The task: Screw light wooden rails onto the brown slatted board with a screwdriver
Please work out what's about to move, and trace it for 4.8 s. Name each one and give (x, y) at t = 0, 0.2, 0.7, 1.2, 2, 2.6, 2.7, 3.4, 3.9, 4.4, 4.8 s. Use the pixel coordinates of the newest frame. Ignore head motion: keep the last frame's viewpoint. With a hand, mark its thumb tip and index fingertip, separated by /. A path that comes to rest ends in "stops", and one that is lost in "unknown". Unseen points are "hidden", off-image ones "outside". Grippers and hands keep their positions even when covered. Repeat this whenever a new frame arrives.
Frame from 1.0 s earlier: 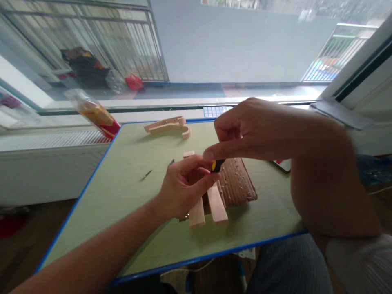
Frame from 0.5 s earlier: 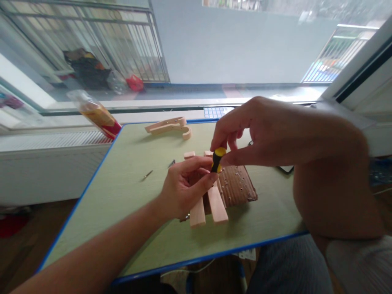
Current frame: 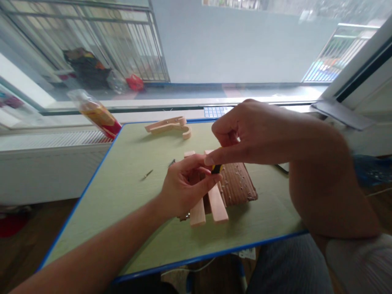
right hand: (210, 160)/(237, 154) (214, 163)/(225, 154) (221, 163)/(224, 160) (212, 163)/(227, 155) (213, 163)/(230, 156) (225, 164)/(213, 160) (225, 161)/(216, 163) (210, 165)/(225, 155) (225, 159)/(216, 163) (215, 162)/(230, 157) (200, 161)/(240, 153)

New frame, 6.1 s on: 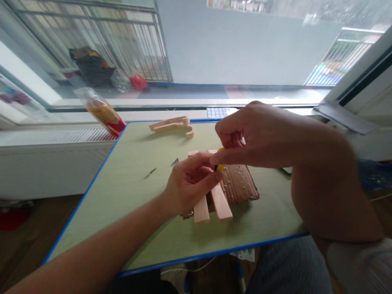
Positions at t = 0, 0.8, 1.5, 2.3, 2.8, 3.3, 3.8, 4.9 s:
right hand: (216, 160)/(240, 154) (226, 158)/(224, 159) (217, 162)/(231, 154) (221, 164)/(234, 158) (230, 161)/(223, 162) (223, 167)/(234, 159) (232, 159)/(224, 162) (232, 162)/(222, 162)

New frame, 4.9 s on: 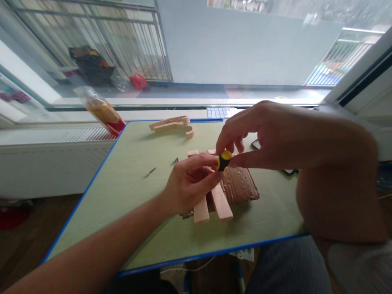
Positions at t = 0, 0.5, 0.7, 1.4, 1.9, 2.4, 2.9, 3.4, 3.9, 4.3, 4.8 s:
left hand: (224, 179)/(226, 164) (226, 180)/(224, 164) (227, 179)/(224, 166) (225, 180)/(223, 165) (227, 178)/(226, 169) (226, 178)/(225, 165) (230, 182)/(226, 167) (227, 182)/(225, 166) (225, 179)/(226, 167) (230, 185)/(227, 168) (227, 182)/(226, 168)
right hand: (234, 162)/(224, 162) (230, 160)/(235, 158) (228, 161)/(235, 158) (232, 167)/(222, 163) (233, 160)/(228, 162) (229, 163)/(233, 158) (220, 164)/(241, 157) (235, 161)/(228, 165) (231, 162)/(234, 160) (219, 162)/(245, 158) (230, 166)/(224, 159)

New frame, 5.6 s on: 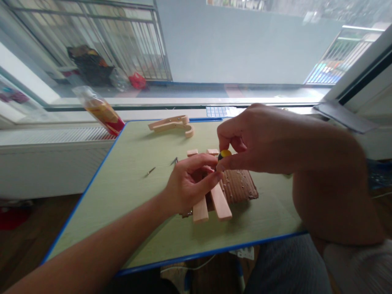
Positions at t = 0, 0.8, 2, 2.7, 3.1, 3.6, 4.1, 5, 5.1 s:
yellow and black screwdriver: (222, 160) (219, 161) (219, 172) (221, 168) (217, 171) (227, 183) (254, 138) stops
light wooden hooked rail: (173, 126) (173, 126) (173, 126) (173, 126) (173, 126) (173, 126) (173, 126) (178, 130) (180, 131)
left hand: (226, 179)/(224, 170) (226, 179)/(222, 171) (227, 185)/(223, 175) (225, 184)/(221, 176) (228, 189)/(220, 179) (232, 203)/(227, 190) (230, 199)/(224, 190) (174, 131)/(167, 132) (177, 132)/(167, 133)
right hand: (225, 162)/(229, 156) (222, 164)/(223, 156) (206, 165)/(241, 160) (231, 167)/(235, 172) (214, 174)/(236, 172) (211, 190)/(235, 183) (255, 121)/(262, 131) (257, 126)/(260, 133) (258, 125)/(260, 134)

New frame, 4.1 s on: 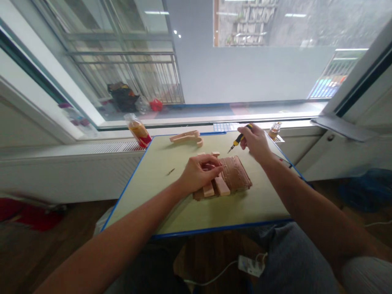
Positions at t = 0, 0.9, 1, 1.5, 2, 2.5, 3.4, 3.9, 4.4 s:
yellow and black screwdriver: (239, 139) (243, 140) (244, 140) (251, 131) (254, 133) (234, 143) (227, 146) stops
light wooden hooked rail: (188, 138) (194, 139) (196, 139) (218, 138) (240, 147) (235, 166) (229, 172) stops
left hand: (224, 169)/(222, 167) (191, 140)/(186, 140) (193, 139)/(187, 141) (208, 137)/(208, 133) (247, 160)/(242, 156) (240, 177)/(238, 176) (204, 158)/(202, 151) stops
right hand: (238, 129)/(244, 135) (244, 133)/(246, 138) (244, 133)/(247, 138) (244, 132)/(246, 130) (239, 135)/(245, 133) (229, 150)/(230, 143) (224, 152)/(224, 148) stops

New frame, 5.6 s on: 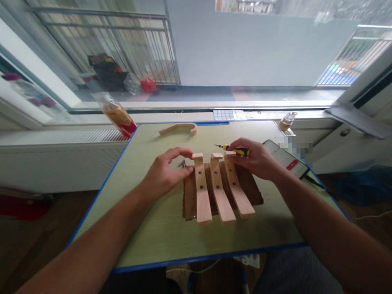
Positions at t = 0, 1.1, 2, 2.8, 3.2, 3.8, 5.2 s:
yellow and black screwdriver: (235, 149) (266, 132) (278, 148) (258, 159) (250, 162) (247, 159) (261, 154)
small dark screw: hidden hidden (253, 158) (243, 170) (237, 170) (236, 170) hidden
left hand: (193, 166)/(193, 157) (182, 146)/(178, 146) (255, 161)/(247, 158) (245, 183)/(237, 174) (240, 183)/(231, 177) (239, 183)/(231, 179) (239, 183)/(232, 172)
right hand: (230, 160)/(230, 153) (256, 141)/(257, 131) (259, 156)/(255, 154) (246, 168)/(257, 171) (239, 170)/(248, 173) (238, 168)/(245, 175) (251, 144)/(256, 153)

